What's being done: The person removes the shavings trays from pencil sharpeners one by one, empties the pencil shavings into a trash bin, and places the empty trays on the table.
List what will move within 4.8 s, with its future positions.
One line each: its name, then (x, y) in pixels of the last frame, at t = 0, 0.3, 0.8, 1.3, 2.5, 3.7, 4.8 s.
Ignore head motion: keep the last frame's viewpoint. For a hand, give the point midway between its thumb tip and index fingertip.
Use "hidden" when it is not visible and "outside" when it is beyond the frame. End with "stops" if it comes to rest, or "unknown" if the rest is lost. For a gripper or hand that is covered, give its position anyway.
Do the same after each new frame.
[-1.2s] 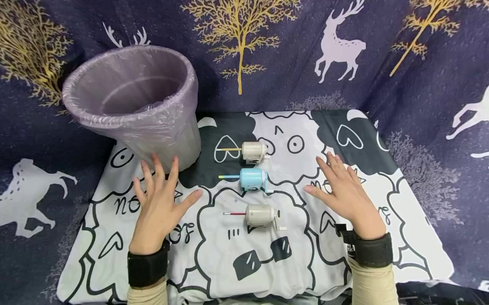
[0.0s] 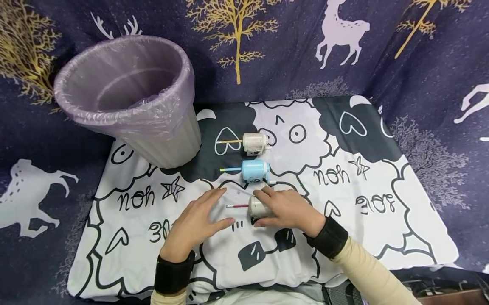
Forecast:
left hand: (229, 204) (232, 204) (232, 205) (243, 204) (251, 208) (252, 220) (246, 220)
right hand: (254, 210) (256, 210) (255, 209) (252, 205) (253, 209) (255, 218) (255, 220)

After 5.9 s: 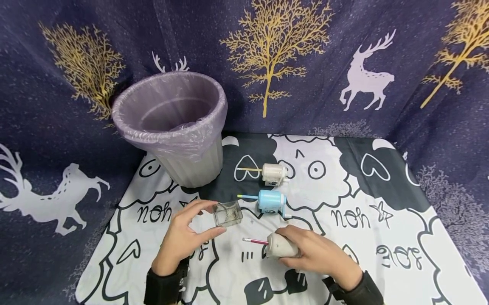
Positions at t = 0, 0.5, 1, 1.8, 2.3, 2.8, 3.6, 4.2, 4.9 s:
clear grey shavings tray: (228, 213) (189, 174) (149, 142) (144, 108) (141, 111) (150, 109) (160, 99) (159, 99) (184, 133)
left hand: (218, 217) (178, 180) (137, 142) (136, 106) (139, 109) (144, 110) (150, 106) (150, 107) (172, 136)

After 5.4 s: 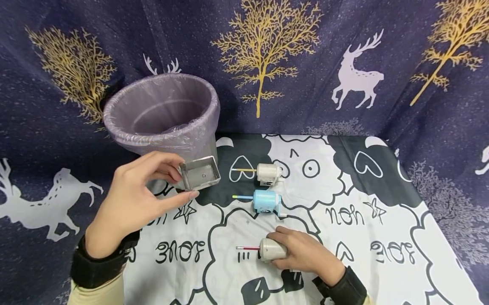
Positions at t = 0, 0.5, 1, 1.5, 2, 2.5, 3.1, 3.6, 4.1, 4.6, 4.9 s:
clear grey shavings tray: (199, 173) (228, 219) (234, 238) (241, 243) (246, 246) stops
left hand: (188, 182) (219, 224) (225, 242) (231, 249) (238, 251) (239, 252) (233, 231) (241, 228) (243, 222) (246, 212) (257, 200)
right hand: (268, 254) (268, 254) (268, 254) (268, 254) (262, 252) (262, 251) (274, 210) (257, 197) (257, 200) (261, 192) (263, 193)

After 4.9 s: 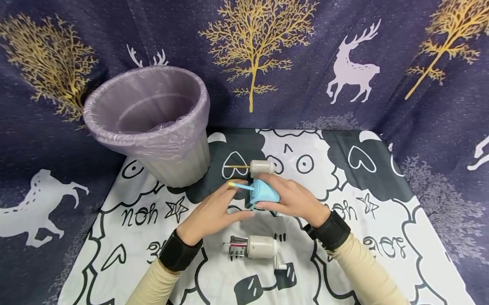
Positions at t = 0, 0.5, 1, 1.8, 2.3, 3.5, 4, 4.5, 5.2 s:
blue sharpener with blue pencil: (264, 194) (268, 200) (270, 203) (269, 206) (269, 203) (270, 197) (263, 203) stops
translucent blue shavings tray: hidden hidden (251, 205) (249, 207) (247, 206) (219, 197) (214, 194) (217, 193) (134, 117)
left hand: (249, 200) (257, 203) (258, 203) (254, 209) (252, 208) (213, 197) (209, 196) (211, 195) (128, 118)
right hand: (255, 192) (259, 197) (260, 199) (259, 202) (259, 200) (264, 197) (258, 203) stops

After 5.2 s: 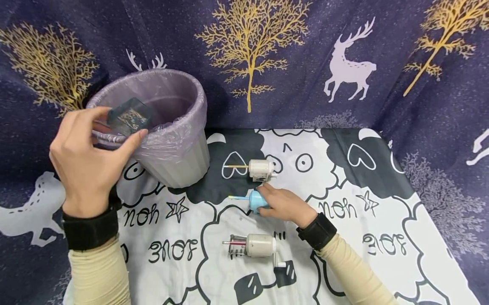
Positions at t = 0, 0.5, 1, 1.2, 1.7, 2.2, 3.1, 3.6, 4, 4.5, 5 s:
translucent blue shavings tray: (131, 118) (124, 107) (127, 106) (128, 106) (132, 112) (134, 112) (129, 109) (126, 105) (157, 139) (193, 177) (208, 196)
left hand: (125, 119) (121, 108) (123, 105) (122, 105) (129, 108) (127, 110) (125, 111) (126, 106) (155, 142) (190, 182) (204, 198)

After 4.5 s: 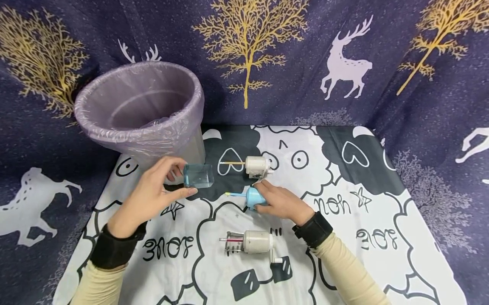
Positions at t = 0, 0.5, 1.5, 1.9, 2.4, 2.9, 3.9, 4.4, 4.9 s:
translucent blue shavings tray: (198, 175) (208, 194) (220, 201) stops
white sharpener with yellow pencil: (256, 165) (256, 165) (256, 165) (256, 165) (256, 165) (256, 166) (263, 158) (263, 179) (261, 184)
left hand: (188, 180) (201, 195) (214, 205) (216, 205) (211, 203) (214, 204) (222, 196) (250, 183) (250, 187)
right hand: (254, 199) (254, 199) (254, 199) (253, 199) (255, 174) (253, 160) (256, 160) (255, 179) (254, 185)

